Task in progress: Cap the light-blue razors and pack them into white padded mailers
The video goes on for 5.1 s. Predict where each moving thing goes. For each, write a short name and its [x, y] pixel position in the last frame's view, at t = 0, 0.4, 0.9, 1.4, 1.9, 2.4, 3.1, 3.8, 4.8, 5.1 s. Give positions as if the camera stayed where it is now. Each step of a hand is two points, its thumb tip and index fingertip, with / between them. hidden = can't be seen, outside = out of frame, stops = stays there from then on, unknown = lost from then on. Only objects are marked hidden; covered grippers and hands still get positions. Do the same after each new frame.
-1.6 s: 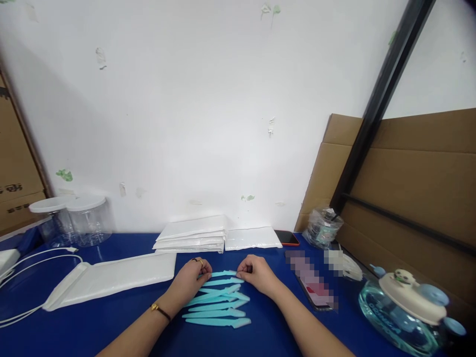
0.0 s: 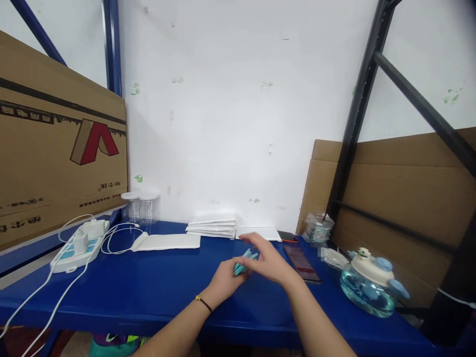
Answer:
bunch of light-blue razors: [243, 263] [235, 273] [270, 276] [282, 280] [287, 276] [273, 246] [253, 233] [257, 261] [268, 200] [265, 205]
white padded mailer: [168, 241] [168, 241] [168, 241] [177, 246] [184, 234] [232, 249] [237, 251] [236, 259] [244, 242] [245, 243]
left hand: [247, 274]/[247, 273] [252, 279]/[241, 278] [211, 303]/[219, 267] [172, 259]/[180, 238] [190, 217]/[195, 219] [224, 237]/[230, 236] [235, 247]/[243, 246] [234, 248]/[240, 245] [224, 254]/[237, 258] [227, 256]/[240, 260]
right hand: [241, 262]/[236, 244] [242, 253]/[241, 233] [261, 259]/[261, 274] [271, 261]/[271, 281] [274, 259]/[274, 276] [254, 236]/[254, 249] [234, 230]/[234, 241] [230, 253]/[233, 261] [250, 200]/[252, 207] [243, 207]/[249, 208]

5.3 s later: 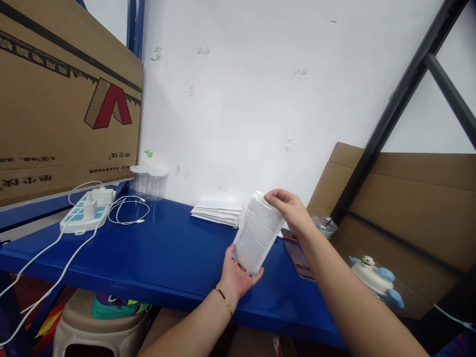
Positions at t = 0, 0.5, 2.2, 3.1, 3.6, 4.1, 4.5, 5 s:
white padded mailer: [257, 234] [255, 236] [218, 204] [234, 226] [208, 210] [192, 190] [197, 202] [171, 218]
left hand: [235, 243]/[244, 249] [239, 250]/[243, 254] [213, 241]/[210, 240] [222, 200]/[221, 198] [204, 181]/[207, 181] [199, 170]/[195, 164] [203, 211]/[203, 193] [220, 239]/[216, 236]
right hand: [267, 195]/[267, 199] [272, 232]/[265, 207] [241, 207]/[237, 206] [244, 257]/[248, 228] [243, 244]/[240, 235] [244, 244]/[240, 236] [244, 245]/[241, 235] [259, 237]/[253, 234]

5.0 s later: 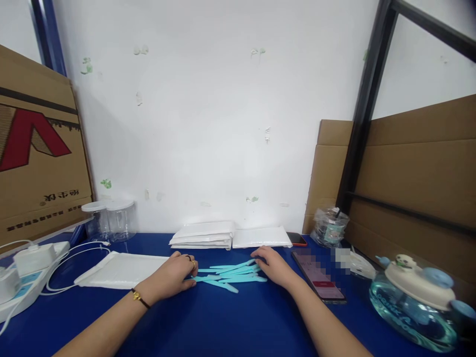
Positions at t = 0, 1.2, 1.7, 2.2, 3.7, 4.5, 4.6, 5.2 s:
light-blue razor: hidden hidden hidden hidden hidden hidden [242, 273] [231, 262]
left hand: [200, 283]/[196, 278] [217, 257]/[218, 257] [215, 252]/[216, 258] [217, 263]/[215, 264] [207, 257]/[208, 253] [205, 255]/[206, 255] [204, 257]/[207, 252] [223, 261]/[220, 265]
right hand: [258, 259]/[250, 257] [256, 259]/[251, 257] [252, 256]/[251, 258] [248, 264]/[249, 263] [260, 255]/[260, 257] [264, 254]/[264, 256] [263, 257]/[263, 258] [250, 267]/[252, 266]

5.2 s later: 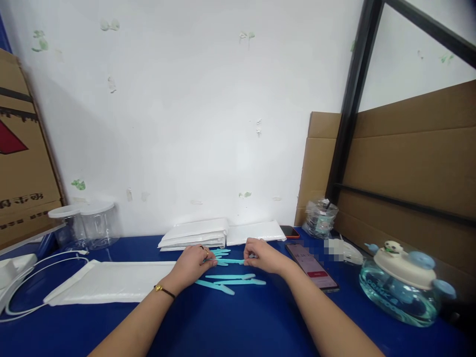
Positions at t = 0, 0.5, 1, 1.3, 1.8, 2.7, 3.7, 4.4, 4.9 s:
light-blue razor: [225, 261] [210, 263] [210, 263] [210, 263] hidden hidden hidden hidden hidden
light-blue razor: [230, 277] [229, 276] [214, 257] hidden hidden hidden hidden hidden hidden
light-blue razor: [241, 282] [241, 282] [241, 282] [240, 282] [228, 263] hidden hidden hidden hidden
light-blue razor: [211, 285] [211, 285] [211, 285] [211, 285] [211, 285] [215, 286] [209, 263] hidden hidden
left hand: [217, 261]/[214, 265] [207, 261]/[207, 257] [206, 260]/[204, 262] [206, 261]/[206, 255] [222, 266]/[210, 274] [214, 289]/[211, 287] [206, 266]/[208, 263] [213, 254]/[213, 257] [217, 259]/[217, 263]
right hand: [246, 264]/[247, 263] [248, 275]/[251, 270] [252, 258]/[253, 259] [258, 282]/[259, 277] [246, 268]/[248, 265] [230, 297]/[231, 289] [260, 264]/[254, 266] [243, 257]/[242, 257] [238, 261]/[236, 261]

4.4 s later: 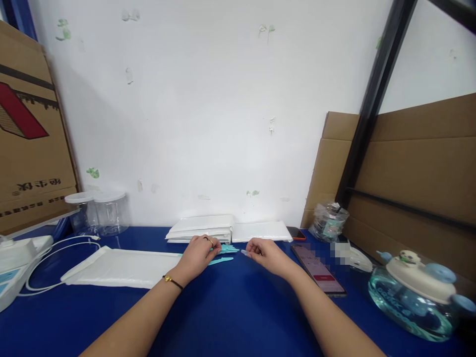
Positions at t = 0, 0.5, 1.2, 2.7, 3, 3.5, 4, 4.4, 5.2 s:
light-blue razor: [222, 250] [224, 255] [224, 278] stops
light-blue razor: hidden hidden [215, 262] [221, 273] stops
light-blue razor: hidden hidden hidden [210, 248] [220, 247] [221, 250] [224, 254] [228, 266] [227, 278]
clear razor cap: [245, 252] [241, 254] [245, 277] [245, 277] [245, 277] [245, 277] [245, 277] hidden hidden
clear razor cap: hidden hidden hidden [263, 257] [249, 247] [247, 246] [241, 253] [241, 266] [248, 278]
left hand: [220, 249]/[219, 252] [224, 254]/[224, 258] [212, 261]/[211, 263] [197, 253]/[195, 256] [209, 250]/[208, 255] [211, 252]/[210, 256] [216, 255]/[214, 260] [219, 267]/[221, 268] [208, 250]/[209, 254]
right hand: [250, 254]/[249, 254] [245, 257]/[243, 258] [261, 259]/[261, 260] [267, 259]/[268, 262] [253, 248]/[253, 251] [250, 241]/[251, 246] [242, 249]/[244, 253] [244, 265]/[244, 268] [264, 252]/[264, 252]

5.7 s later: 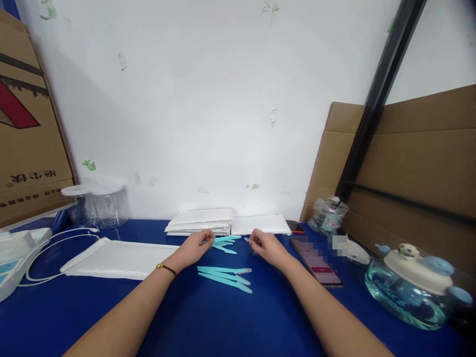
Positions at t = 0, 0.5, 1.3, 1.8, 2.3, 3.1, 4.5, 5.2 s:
light-blue razor: [223, 239] [225, 240] [225, 240] [227, 261] stops
light-blue razor: [219, 248] [219, 248] [219, 248] [220, 249] [218, 249] [225, 248] [223, 264] [223, 264]
left hand: [215, 238]/[212, 244] [216, 240]/[213, 245] [214, 242]/[213, 245] [218, 252]/[221, 251] [216, 247]/[215, 251] [221, 247]/[221, 251] [215, 244]/[214, 251] [204, 244]/[206, 241]
right hand: [252, 243]/[251, 246] [244, 242]/[247, 243] [245, 242]/[246, 243] [259, 244]/[257, 243] [261, 244]/[260, 246] [241, 246]/[239, 247] [241, 246]/[240, 251] [268, 241]/[263, 241]

